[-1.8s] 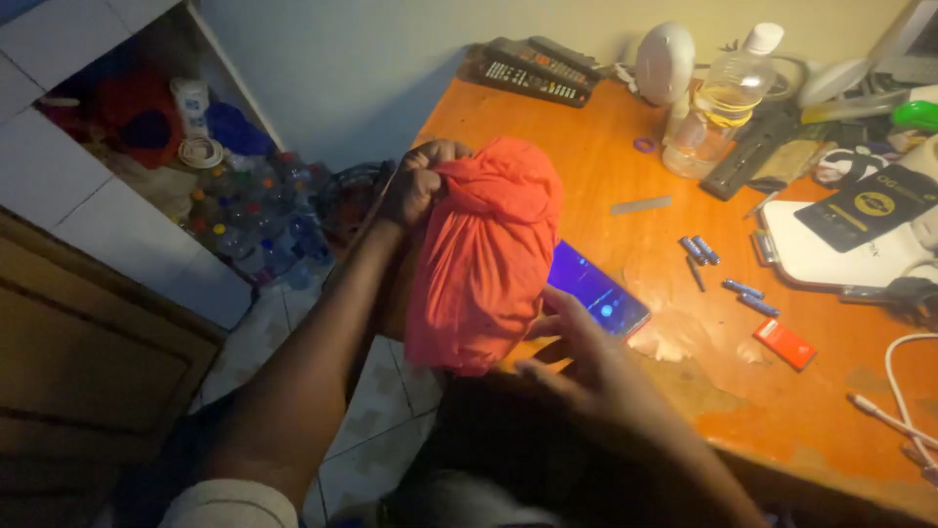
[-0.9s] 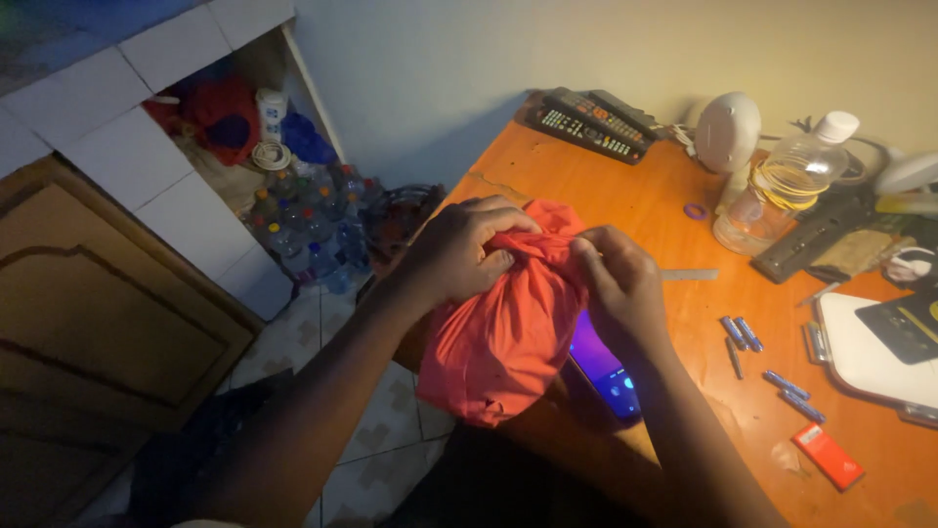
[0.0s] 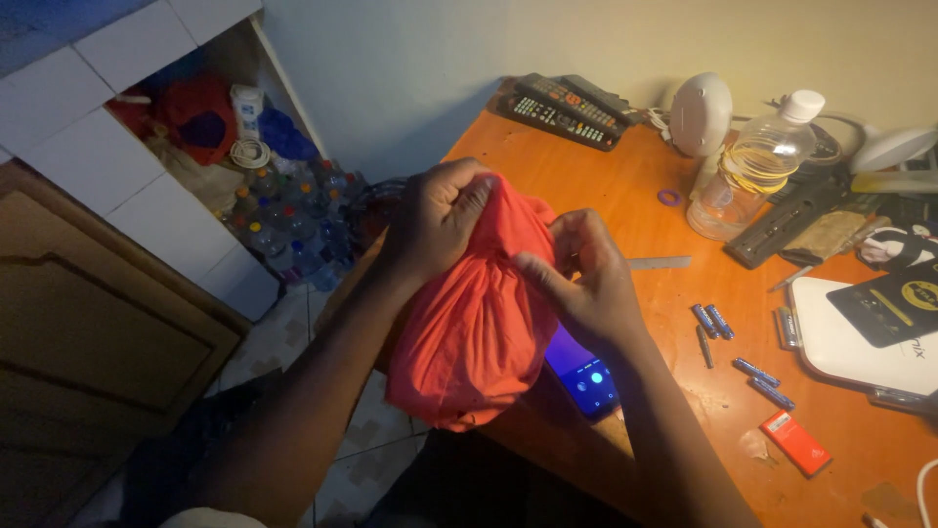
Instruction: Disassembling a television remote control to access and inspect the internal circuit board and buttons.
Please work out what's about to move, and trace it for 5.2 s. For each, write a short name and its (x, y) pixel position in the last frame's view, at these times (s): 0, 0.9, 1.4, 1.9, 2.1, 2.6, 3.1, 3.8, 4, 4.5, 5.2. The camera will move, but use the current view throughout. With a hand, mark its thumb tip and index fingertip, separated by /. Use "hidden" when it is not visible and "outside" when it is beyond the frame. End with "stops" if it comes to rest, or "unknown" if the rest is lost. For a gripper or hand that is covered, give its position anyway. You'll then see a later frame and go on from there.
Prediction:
red cloth bag: (476, 311) (440, 276) (464, 256) (457, 278) (456, 279) (441, 268) (470, 275) (431, 306) stops
yellow rubber band: hidden hidden hidden hidden hidden (519, 269) (537, 260) (555, 247) (535, 253) (529, 267) (530, 262)
left hand: (494, 173)/(503, 196) (429, 168)/(439, 181) (513, 284)/(442, 169) (452, 328)/(432, 185) (446, 321)/(441, 197) (427, 279)/(427, 199) (473, 285)/(488, 180) (528, 266)/(522, 255) (525, 266)/(517, 257) (533, 255)/(525, 254) (536, 264)/(524, 261)
right hand: (518, 262)/(549, 241) (498, 272)/(523, 254) (523, 266)/(528, 261) (534, 242)/(546, 245) (536, 245)/(554, 233) (502, 276)/(521, 248) (534, 265)/(532, 273) (554, 245)/(561, 252) (538, 253)/(549, 258) (538, 260)/(538, 256) (535, 267)/(544, 268)

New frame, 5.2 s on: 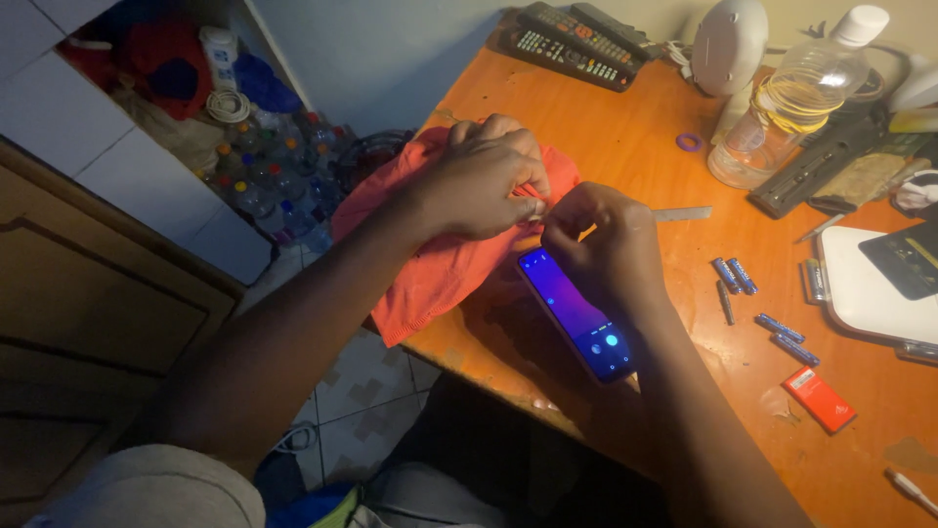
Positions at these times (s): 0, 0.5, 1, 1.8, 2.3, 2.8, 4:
red cloth bag: (437, 264) (413, 236) (421, 216) (418, 217) (420, 215) (479, 252) (458, 245)
yellow rubber band: (538, 214) (562, 222) (572, 218) (578, 201) (608, 197) (692, 208) hidden
left hand: (545, 216)/(532, 213) (542, 230)/(544, 216) (559, 221)/(560, 217) (553, 192)/(550, 188) (558, 222)/(565, 197) (531, 10)/(520, 73) (421, 289)/(397, 227)
right hand: (544, 220)/(553, 221) (581, 221)/(580, 226) (602, 217)/(600, 215) (608, 221)/(620, 209) (649, 198)/(665, 174) (651, 193)/(682, 166) (561, 231)/(561, 200)

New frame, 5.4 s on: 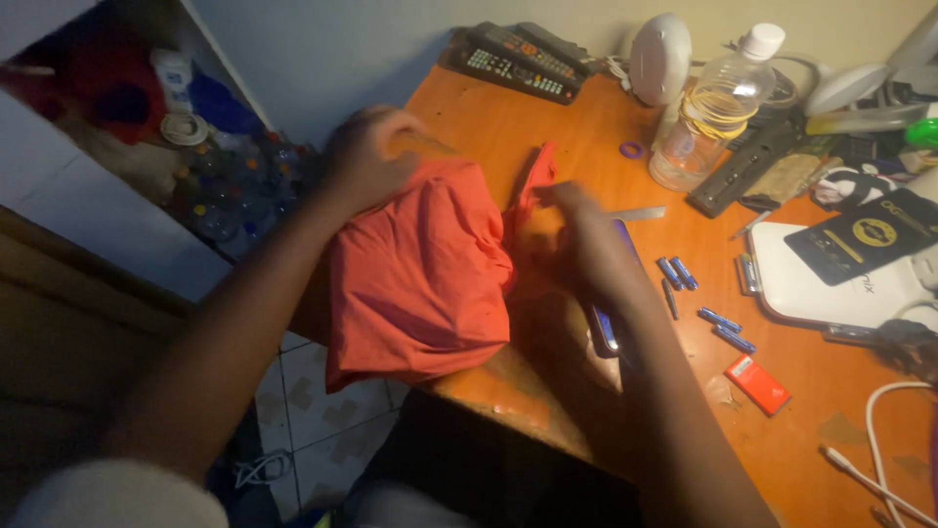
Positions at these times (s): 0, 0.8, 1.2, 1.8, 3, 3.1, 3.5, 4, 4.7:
red cloth bag: (425, 276) (420, 224) (372, 171) (395, 151) (408, 218) (406, 221) (425, 220) (439, 219) (422, 221)
left hand: (418, 154)/(426, 133) (346, 93)/(319, 136) (359, 21)/(333, 70) (341, 134)/(325, 157) (317, 215)/(308, 222) (321, 219)/(313, 225) (304, 242)/(298, 245) (304, 195)/(301, 200) (302, 166)/(304, 174)
right hand: (530, 246)/(536, 194) (496, 259)/(515, 264) (498, 256)/(498, 204) (531, 232)/(542, 216) (528, 220)/(529, 191) (519, 216)/(529, 183) (490, 228)/(514, 183) (573, 197)/(580, 180) (764, 148)/(774, 135)

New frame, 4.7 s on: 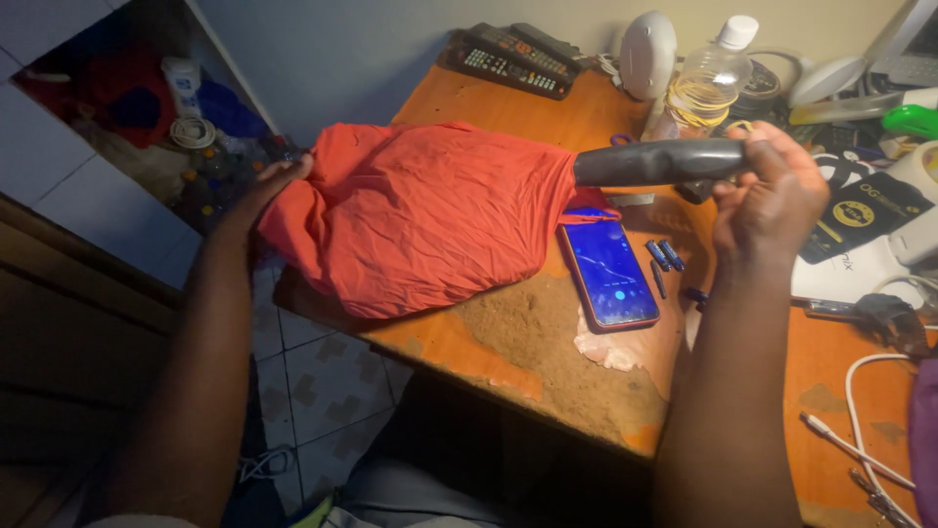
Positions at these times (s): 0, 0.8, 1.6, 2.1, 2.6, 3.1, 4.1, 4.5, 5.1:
red cloth bag: (422, 217) (388, 209) stops
black curved remote control: (663, 161) (593, 93) (595, 96) (569, 97) (584, 109) (582, 110) (599, 112) (617, 121) (614, 119)
black remote battery cover: hidden (595, 153) (596, 160) (653, 168) (650, 233) (637, 237) stops
dark AA battery: hidden hidden hidden hidden hidden (827, 310) (799, 325) (660, 211) (609, 201)
left hand: (307, 161)/(309, 171) (597, 62)/(606, 73) (607, 116)/(614, 114) (548, 81)/(582, 90) (544, 77)/(614, 122) (545, 78)/(609, 102) (558, 79)/(629, 110) (591, 108)/(627, 130) (593, 123)/(619, 140)
right hand: (745, 137)/(755, 126) (615, 140)/(586, 148) (610, 150)/(595, 177) (677, 185)/(692, 182) (659, 268)/(677, 249) (847, 318)/(833, 296) (804, 331)/(804, 324) (668, 205)/(681, 192) (609, 197)/(620, 186)

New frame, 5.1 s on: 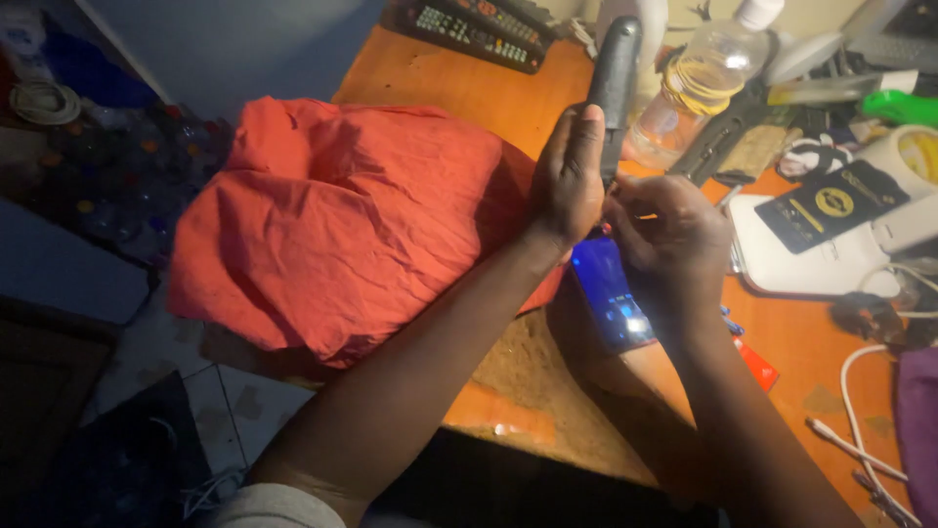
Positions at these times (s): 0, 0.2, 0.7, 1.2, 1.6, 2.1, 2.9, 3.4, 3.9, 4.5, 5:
black curved remote control: (611, 106) (615, 117) (613, 131) (633, 120) (622, 121) (605, 132) (615, 123) (600, 115) (610, 125) (622, 87) (653, 126)
smartphone in orange case: (610, 293) (610, 293) (610, 293) (610, 293) (610, 293) (610, 293) (610, 293) (610, 293) (621, 284) (833, 283) (768, 189)
dark AA battery: hidden hidden hidden hidden (746, 266) (633, 200) (625, 198) hidden hidden hidden hidden
left hand: (589, 111)/(613, 129) (592, 122)/(615, 140) (599, 125)/(617, 133) (610, 103)/(629, 119) (605, 99)/(623, 120) (590, 113)/(616, 132) (588, 100)/(640, 138) (583, 87)/(605, 112) (635, 154)/(614, 131) (647, 155)/(627, 125) (668, 178)/(663, 155)
right hand: (610, 200)/(622, 188) (611, 208)/(622, 197) (589, 254)/(621, 196) (722, 267)/(724, 277) (738, 281)/(737, 267) (650, 222)/(659, 199) (604, 221)/(630, 231) (648, 291)/(671, 266) (605, 334)/(651, 246) (867, 345)/(786, 264) (723, 264)/(712, 199)

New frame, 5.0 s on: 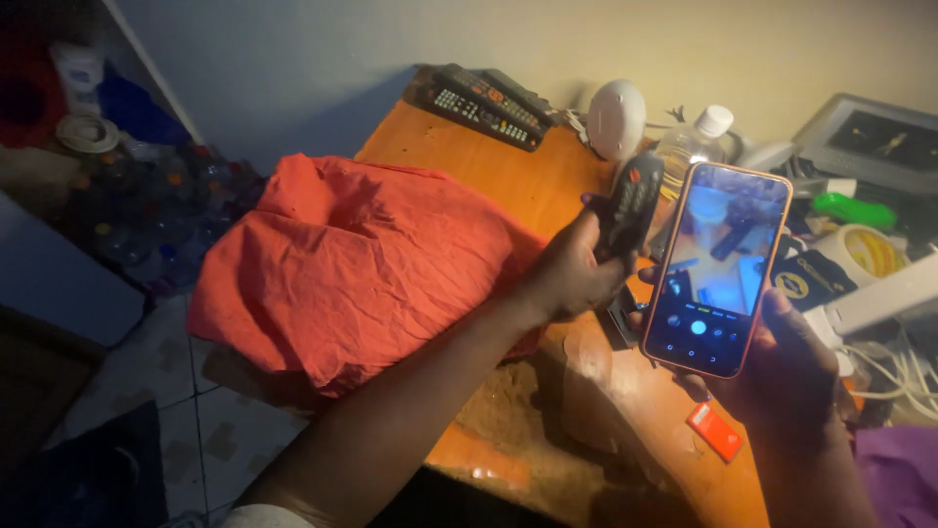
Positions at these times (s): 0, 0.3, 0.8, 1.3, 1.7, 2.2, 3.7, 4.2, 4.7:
black curved remote control: (630, 208) (625, 207) (625, 236) hidden hidden hidden hidden hidden hidden
smartphone in orange case: (717, 270) (702, 277) (719, 296) (618, 335) (622, 335) (631, 334) (638, 328) stops
left hand: (642, 253)/(639, 234) (629, 253)/(631, 228) (624, 260)/(633, 225) (616, 232)/(620, 277) (630, 239)/(622, 269) (638, 267)/(623, 284) (654, 313)/(631, 307) (634, 303)/(613, 314) (645, 308)/(633, 283)
right hand: (688, 332)/(679, 274) (721, 315)/(686, 273) (755, 319)/(680, 269) (626, 399)/(609, 321) (627, 395)/(609, 324) (632, 394)/(617, 311) (636, 392)/(623, 307) (634, 392)/(623, 299) (638, 389)/(627, 301)

